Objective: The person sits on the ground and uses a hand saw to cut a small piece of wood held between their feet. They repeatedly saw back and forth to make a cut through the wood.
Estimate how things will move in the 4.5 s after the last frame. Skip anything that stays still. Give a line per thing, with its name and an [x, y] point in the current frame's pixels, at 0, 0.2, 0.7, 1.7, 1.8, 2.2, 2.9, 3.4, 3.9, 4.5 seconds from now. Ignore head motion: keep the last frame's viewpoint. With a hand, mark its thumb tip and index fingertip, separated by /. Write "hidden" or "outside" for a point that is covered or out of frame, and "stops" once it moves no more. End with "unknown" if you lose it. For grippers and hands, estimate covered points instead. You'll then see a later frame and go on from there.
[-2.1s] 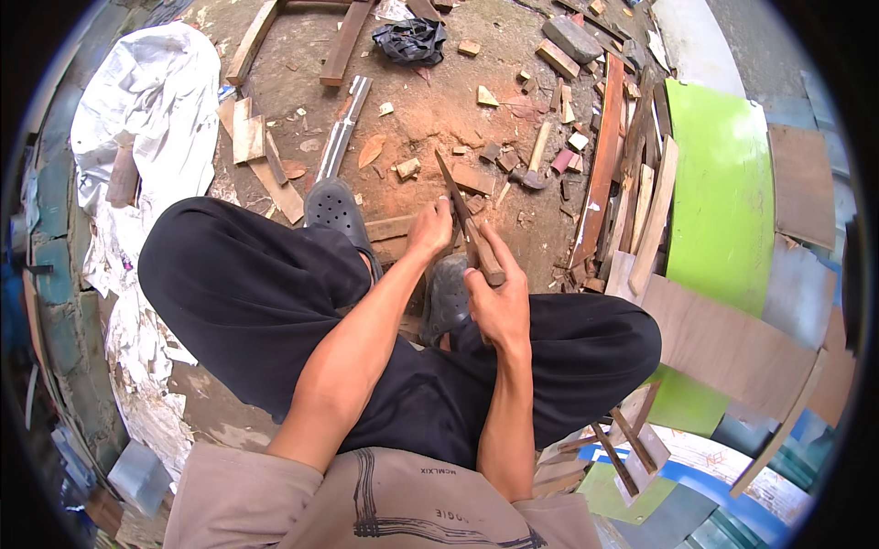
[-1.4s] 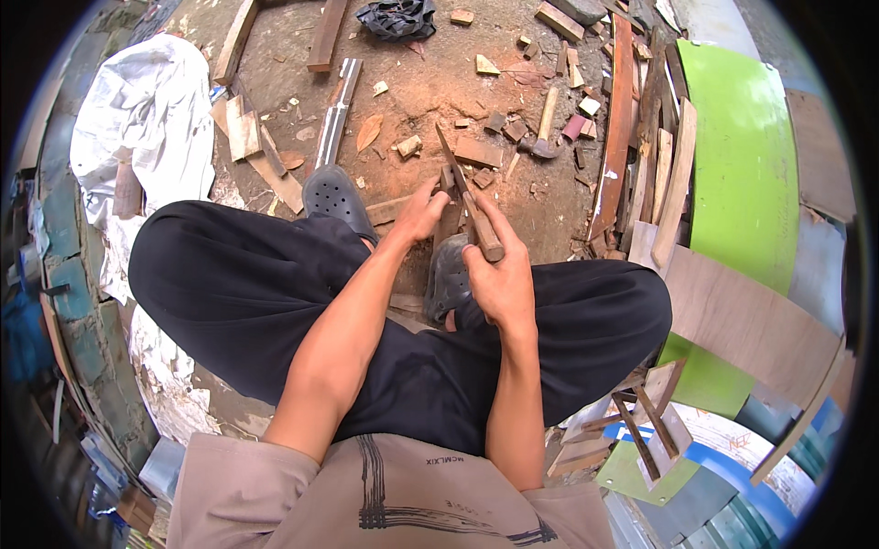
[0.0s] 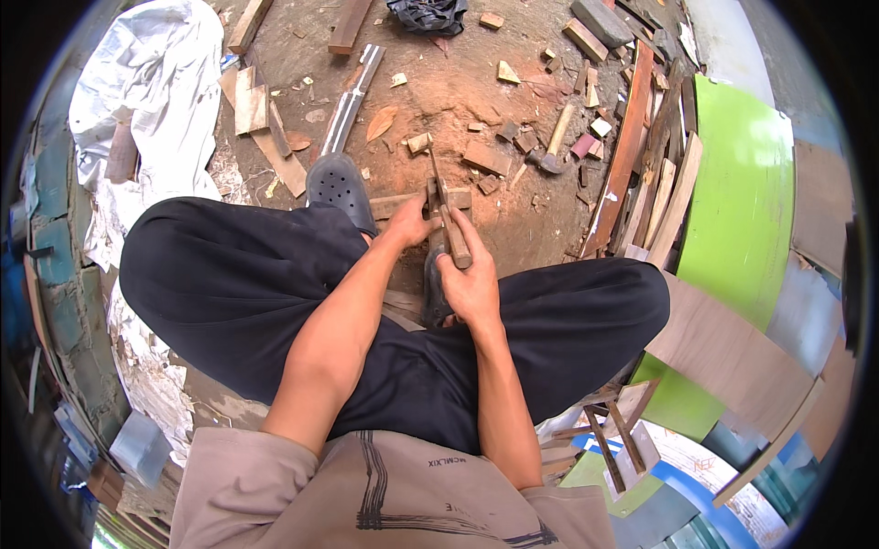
hand saw with wooden handle: [444, 209] [440, 211] [467, 202] [470, 211] [477, 228] [479, 230] [483, 232] [482, 235] [481, 221] [479, 265]
short notched wood piece: [435, 220] [435, 217] [453, 211] [446, 214] [449, 210] [466, 203] stops
left hand: [441, 223]/[433, 196] [440, 221]/[431, 191] [460, 218]/[450, 193] [451, 221]/[441, 186] [448, 218]/[440, 185] [467, 184]/[470, 179] [509, 222]/[505, 245] [497, 218]/[495, 242] [498, 197]/[492, 221] [498, 244]/[487, 263]
right hand: [445, 259]/[454, 212] [441, 258]/[450, 212] [470, 247]/[479, 205] [460, 253]/[476, 213] [467, 281]/[488, 233] [478, 273]/[495, 232] [484, 272]/[487, 249] [480, 273]/[491, 244] [478, 241]/[487, 218] [469, 296]/[481, 263]

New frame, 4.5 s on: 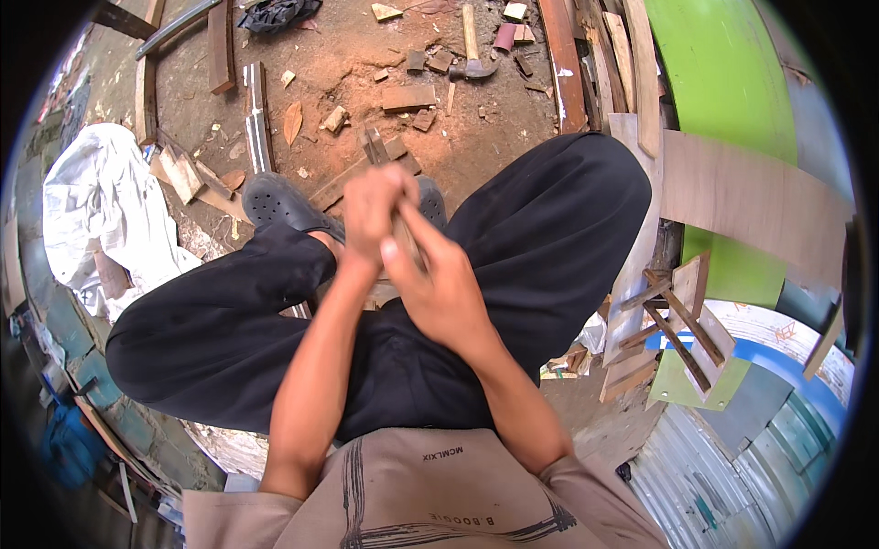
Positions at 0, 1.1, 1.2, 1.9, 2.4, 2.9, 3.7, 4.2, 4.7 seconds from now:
hand saw with wooden handle: [393, 209] [421, 261] [378, 178] [392, 217] [399, 183] [361, 144] [363, 158] [368, 143] [365, 144]
short notched wood piece: [376, 154] [376, 154] [376, 154] [376, 154] [376, 154] [390, 171] [382, 164] [378, 157] [375, 159]
left hand: [398, 177]/[409, 201] [456, 259]/[456, 273] [397, 166]/[410, 189] [408, 191]/[422, 224] [376, 115]/[398, 130] [345, 129]/[371, 137] [331, 132]/[364, 142] stops
right hand: [385, 247]/[402, 204] [447, 323]/[440, 266] [400, 227]/[402, 190] [401, 277]/[417, 207] [405, 253]/[440, 201] [376, 193]/[387, 152] [380, 219]/[390, 162] [376, 205]/[387, 155] [370, 202]/[384, 151]

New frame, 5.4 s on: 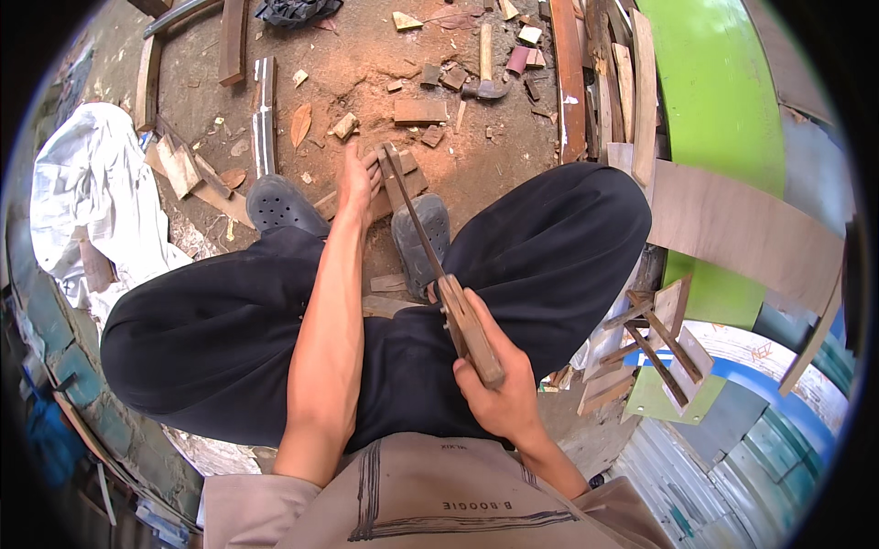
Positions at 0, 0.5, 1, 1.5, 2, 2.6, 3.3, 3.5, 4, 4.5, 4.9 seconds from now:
hand saw with wooden handle: [444, 280] [427, 244] [417, 211] [399, 192] [399, 201] [395, 175] [436, 257] [419, 213] [500, 216] [503, 212] [478, 236]
left hand: [351, 136]/[376, 149] [352, 137]/[376, 147] [354, 131]/[379, 142] [353, 138]/[382, 148] [351, 136]/[374, 147] [356, 137]/[377, 153] [350, 134]/[379, 153] [356, 134]/[381, 154] [363, 144]/[355, 146] [437, 191]/[425, 189] [404, 168]/[366, 145]
right hand: [451, 336]/[463, 264] [440, 306]/[448, 235] [436, 280]/[442, 217] [411, 257]/[418, 194] [411, 269]/[424, 205] [397, 232]/[411, 179] [448, 320]/[456, 247] [441, 290]/[446, 225] [521, 322]/[538, 232] [503, 327]/[524, 230] [520, 355]/[509, 258]

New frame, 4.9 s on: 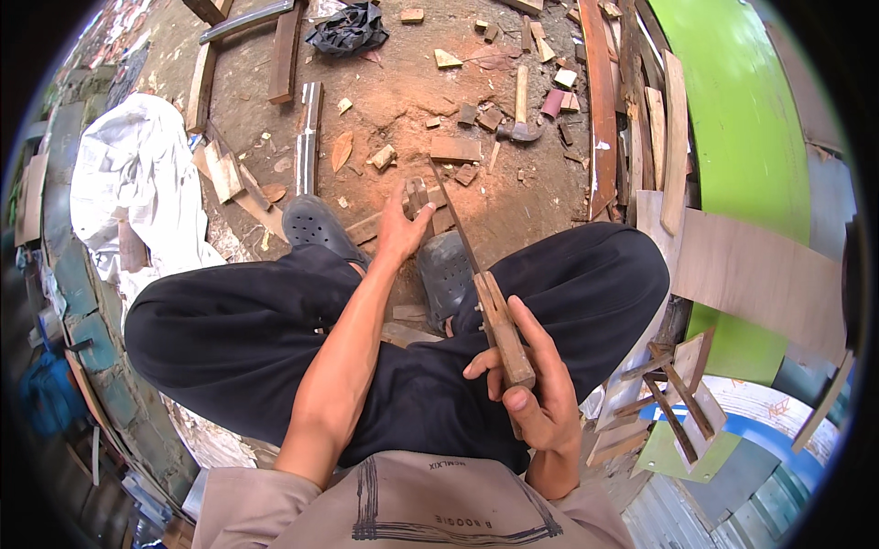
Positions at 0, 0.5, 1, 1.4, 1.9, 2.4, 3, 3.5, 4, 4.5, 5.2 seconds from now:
hand saw with wooden handle: [482, 279] [457, 268] [450, 268] [443, 270] [439, 242] [447, 262] [427, 214] [428, 199] [424, 224] [425, 271] [414, 209]
left hand: [433, 206]/[400, 180] [410, 177]/[424, 185] [412, 177]/[418, 183] [393, 175]/[400, 181] [458, 204]/[474, 235] [484, 234]/[488, 253] [448, 187]/[464, 211] [446, 163]/[461, 195] [442, 188]/[457, 218] [439, 235]/[459, 263] [417, 182]/[441, 216]
right hand: [507, 394]/[512, 301] [503, 398]/[494, 304] [490, 389]/[483, 301] [478, 377]/[476, 295] [482, 301]/[469, 248] [484, 288]/[468, 252] [452, 221]/[439, 206] [451, 200]/[437, 189] [441, 232]/[431, 214] [434, 313]/[431, 269] [409, 241]/[405, 218]

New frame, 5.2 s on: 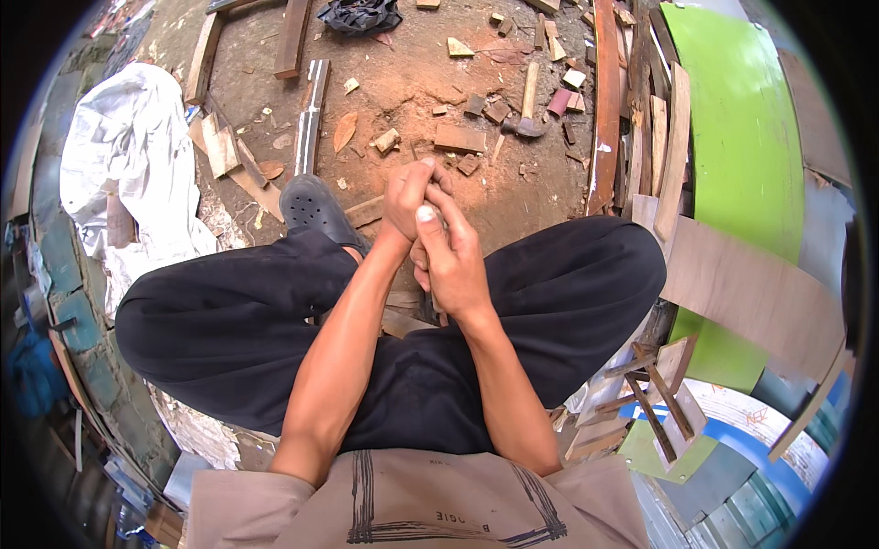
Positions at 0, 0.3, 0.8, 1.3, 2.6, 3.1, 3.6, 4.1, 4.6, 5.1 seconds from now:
hand saw with wooden handle: [427, 196] [438, 250] [429, 201] [430, 229] [447, 315] [441, 304] [449, 254] [428, 217] [435, 238] [447, 308]
left hand: [432, 170]/[451, 205] [440, 220]/[457, 247] [435, 173]/[450, 205] [442, 206]/[455, 239] [462, 281]/[464, 308] [452, 273]/[461, 298] [465, 224]/[468, 256] [443, 197]/[450, 229] [451, 205]/[456, 239] [465, 270]/[468, 296]
right hand: [424, 228]/[416, 205] [434, 300]/[431, 256] [428, 236]/[424, 209] [432, 265]/[425, 236] [449, 358]/[442, 306] [443, 360]/[438, 307] [459, 293]/[443, 258] [429, 259]/[425, 232] [440, 283]/[433, 252] [452, 341]/[443, 298]

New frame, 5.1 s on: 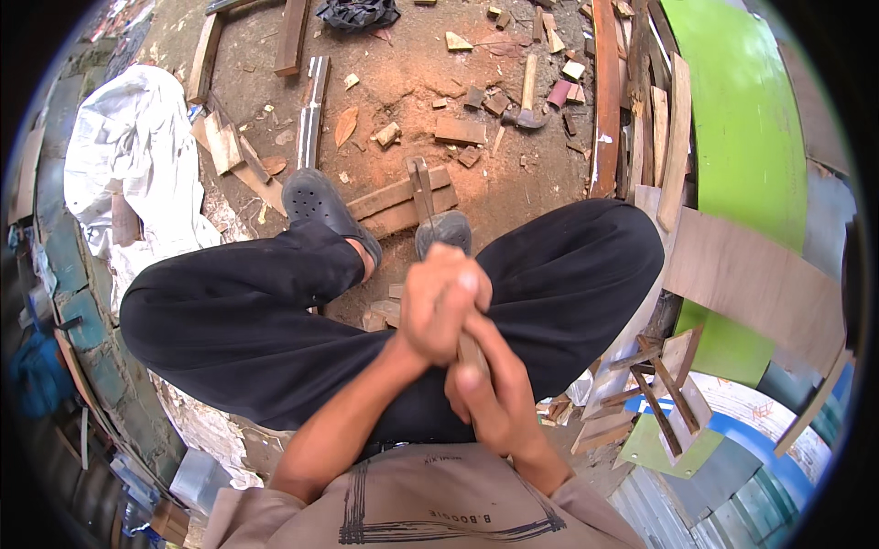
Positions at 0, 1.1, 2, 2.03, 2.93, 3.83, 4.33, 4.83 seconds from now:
hand saw with wooden handle: [450, 295] [425, 199] [418, 209] [421, 199] [432, 219] [424, 231] [493, 316] [545, 303]
short notched wood piece: [422, 191] hidden [415, 201] [422, 202] [422, 196] [422, 196] [424, 194] [454, 219]
left hand: [469, 255]/[472, 283] [447, 178]/[450, 209] [400, 152]/[406, 158] [407, 154]/[409, 163] [402, 154]/[409, 164] [392, 168]/[403, 175] [409, 156]/[409, 159] [464, 179]/[428, 156]
right hand: [454, 328]/[447, 285] [414, 239]/[428, 213] [432, 261]/[453, 222] [430, 246]/[450, 209] [440, 264]/[450, 218] [430, 286]/[441, 235] [488, 390]/[515, 339] [533, 361]/[564, 323]

